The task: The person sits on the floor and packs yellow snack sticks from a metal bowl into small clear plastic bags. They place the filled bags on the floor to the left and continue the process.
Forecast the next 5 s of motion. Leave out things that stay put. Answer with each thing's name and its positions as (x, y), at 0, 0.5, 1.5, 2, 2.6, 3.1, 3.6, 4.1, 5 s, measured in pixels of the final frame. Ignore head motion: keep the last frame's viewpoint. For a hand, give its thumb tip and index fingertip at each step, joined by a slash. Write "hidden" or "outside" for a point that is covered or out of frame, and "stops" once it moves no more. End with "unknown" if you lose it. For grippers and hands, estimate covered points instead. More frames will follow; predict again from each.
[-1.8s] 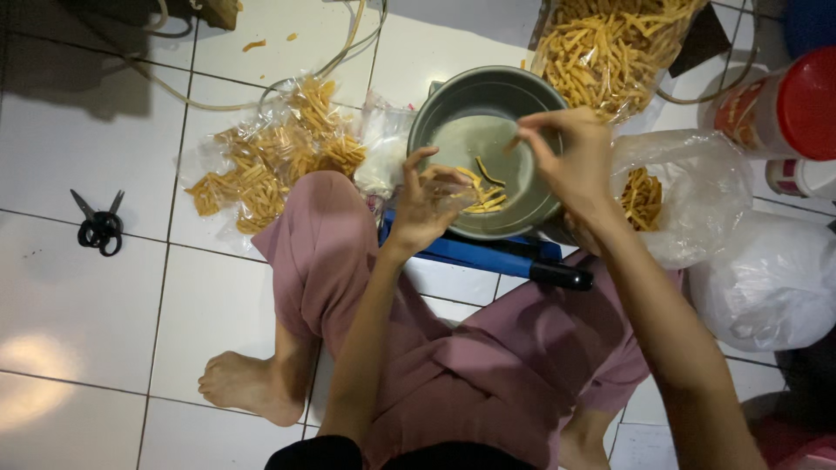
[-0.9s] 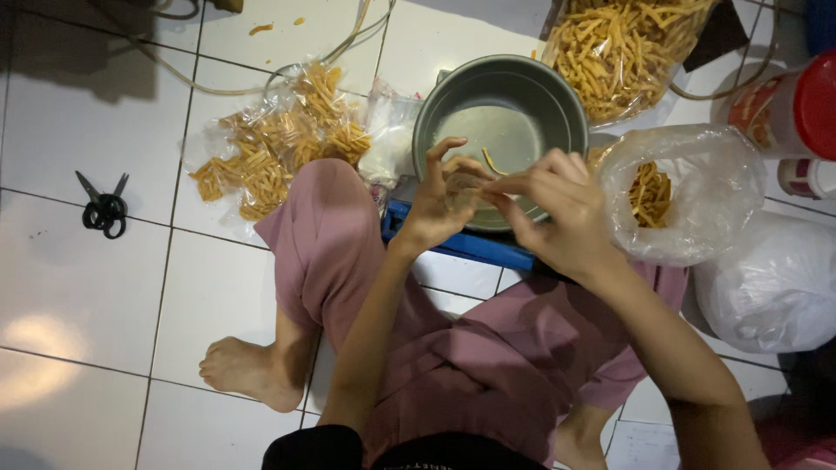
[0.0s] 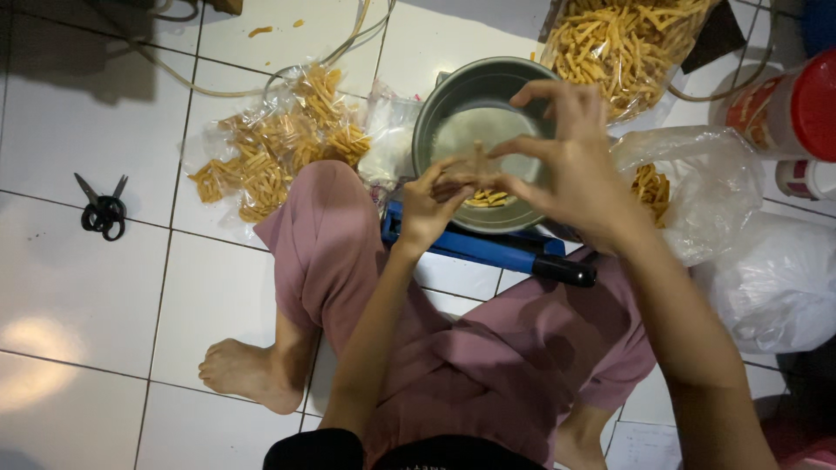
small clear plastic bag: (470, 170) (472, 176) (479, 176) (482, 184) (468, 188) (469, 187) (451, 182) (455, 180) (470, 194)
yellow snack stick: hidden hidden hidden hidden hidden hidden hidden (504, 135) (475, 183)
left hand: (476, 192)/(463, 159) (483, 198)/(478, 165) (476, 192)/(478, 175) (472, 190)/(477, 178) (475, 196)/(474, 168) (475, 199)/(471, 172) (452, 181)/(449, 175) (454, 191)/(448, 177) (457, 186)/(464, 180)
right hand: (493, 182)/(493, 155) (492, 156)/(494, 144) (502, 165)/(507, 163) (495, 173)/(500, 163) (489, 180)/(495, 167) (471, 208)/(483, 193) (486, 151)/(485, 147) (518, 115)/(516, 106) (505, 196)/(492, 197)

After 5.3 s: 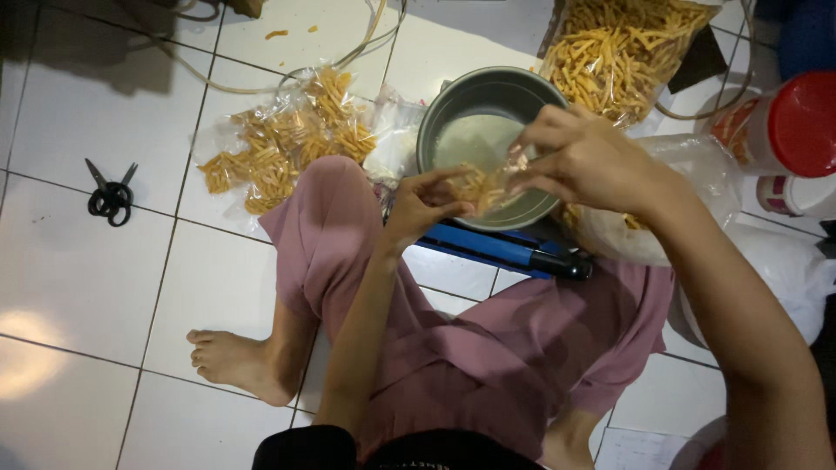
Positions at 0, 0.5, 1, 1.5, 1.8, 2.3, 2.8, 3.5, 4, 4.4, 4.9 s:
small clear plastic bag: (483, 187) (485, 183) (488, 179) (482, 192) (486, 194) (485, 191) (473, 183) (431, 177) stops
yellow snack stick: hidden hidden hidden hidden hidden hidden hidden hidden hidden (515, 122) (445, 169)
left hand: (471, 212)/(466, 170) (466, 191)/(474, 177) (487, 204)/(487, 166) (492, 197)/(497, 176) (485, 188)/(480, 176) (481, 199)/(472, 190) (476, 195)/(464, 149) (436, 198)/(411, 147) (440, 202)/(416, 148) (438, 207)/(422, 157) (441, 211)/(423, 155)
right hand: (518, 194)/(522, 184) (523, 195)/(500, 154) (510, 198)/(495, 169) (497, 191)/(514, 197) (512, 194)/(509, 178) (526, 181)/(521, 169) (522, 187)/(514, 179) (486, 176)/(483, 164) (490, 169)/(490, 166) (518, 109)/(527, 97) (460, 166)/(455, 159)

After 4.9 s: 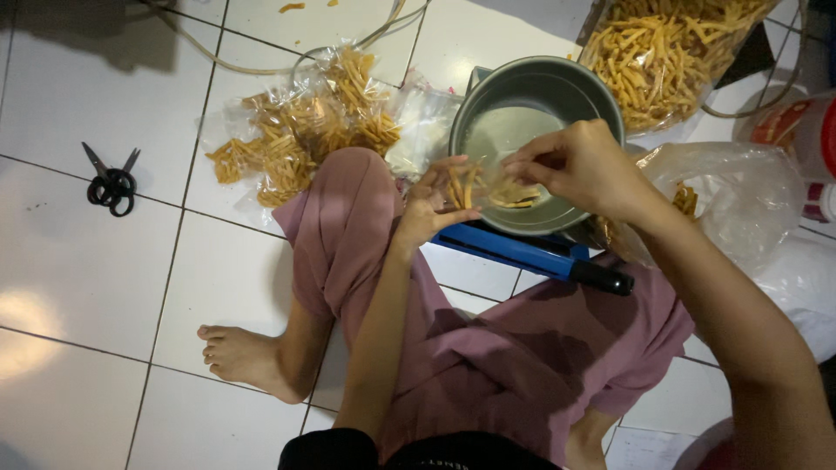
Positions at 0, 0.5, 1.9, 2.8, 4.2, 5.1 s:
yellow snack stick: hidden hidden (575, 154) (491, 193) hidden hidden
left hand: (478, 216)/(463, 155) (476, 216)/(461, 153) (486, 224)/(474, 161) (483, 226)/(477, 163) (470, 198)/(468, 189) (478, 212)/(462, 152)
right hand: (516, 176)/(510, 168) (508, 184)/(497, 166) (588, 138)/(609, 92) (518, 189)/(523, 182) (579, 107)/(545, 140) (582, 169)/(572, 151)

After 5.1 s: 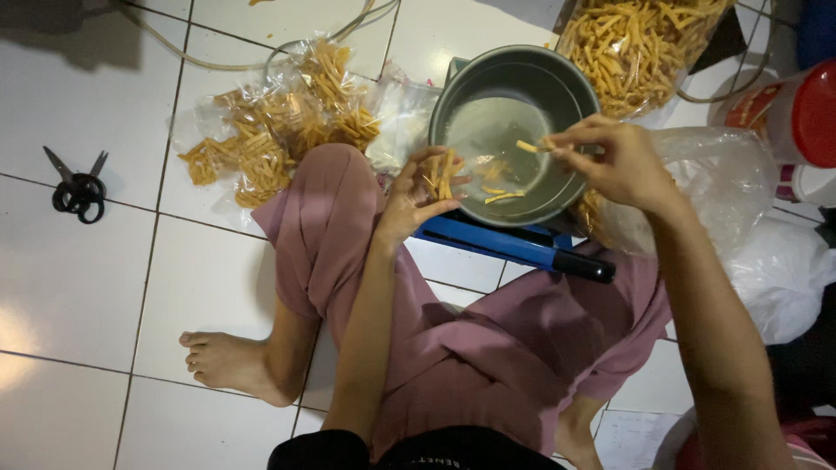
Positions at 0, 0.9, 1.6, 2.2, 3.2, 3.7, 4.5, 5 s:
yellow snack stick: (528, 146) (471, 180) hidden hidden hidden hidden hidden hidden
left hand: (457, 204)/(439, 144) (459, 211)/(450, 153) (456, 207)/(441, 151) (454, 207)/(440, 153) (451, 191)/(455, 176) (446, 185)/(448, 170) (444, 188)/(441, 177) (447, 185)/(443, 169)
right hand: (559, 157)/(549, 139) (498, 183)/(492, 170) (500, 156)/(491, 188) (495, 164)/(504, 199) (493, 193)/(491, 197) (478, 192)/(479, 201) (468, 198)/(467, 191) (466, 191)/(469, 187)

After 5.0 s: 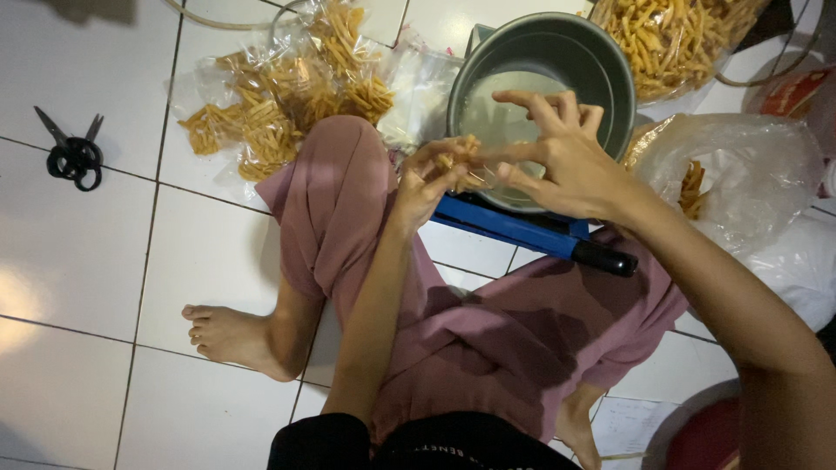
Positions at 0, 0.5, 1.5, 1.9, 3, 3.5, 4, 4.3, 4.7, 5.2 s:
small clear plastic bag: (470, 163) (468, 156) (470, 158) (471, 155) (468, 164) (467, 166) (465, 147) (468, 149) (467, 156) (462, 159)
yellow snack stick: hidden hidden (555, 102) (524, 125) hidden hidden hidden hidden hidden hidden
yellow snack stick: hidden hidden hidden hidden hidden hidden (541, 91) (527, 129) hidden hidden
left hand: (467, 165)/(464, 146) (461, 161)/(456, 156) (465, 159)/(455, 154) (465, 158)/(457, 153) (471, 184)/(458, 169) (463, 178)/(441, 112) (464, 169)/(436, 112) (460, 171)/(440, 130) (466, 175)/(446, 134) (465, 176)/(449, 133)
right hand: (492, 172)/(493, 169) (512, 147)/(516, 174) (543, 129)/(553, 105) (524, 155)/(523, 133) (514, 166)/(490, 165) (521, 170)/(515, 162) (544, 106)/(545, 89) (527, 137)/(535, 116) (508, 156)/(496, 146) (501, 147)/(525, 204)

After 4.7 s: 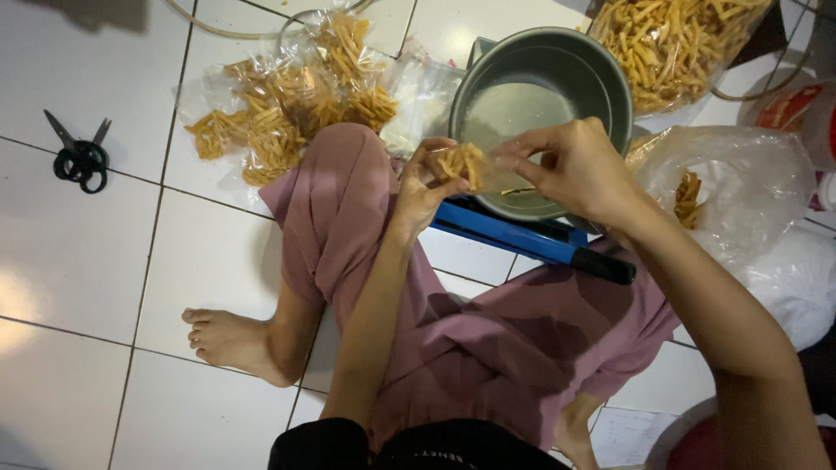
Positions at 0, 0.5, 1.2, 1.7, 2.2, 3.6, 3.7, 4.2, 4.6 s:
yellow snack stick: hidden hidden hidden (561, 117) (487, 168) hidden hidden hidden hidden
yellow snack stick: hidden hidden hidden (531, 179) hidden (534, 141) (516, 157) (488, 169) (483, 167)
right hand: (508, 165)/(496, 156) (501, 156)/(524, 212) (523, 183)/(532, 184) (563, 126)/(564, 113) (503, 172)/(507, 158) (543, 143)/(547, 133) (521, 160)/(525, 148) (499, 168)/(503, 159) (496, 146)/(496, 146)

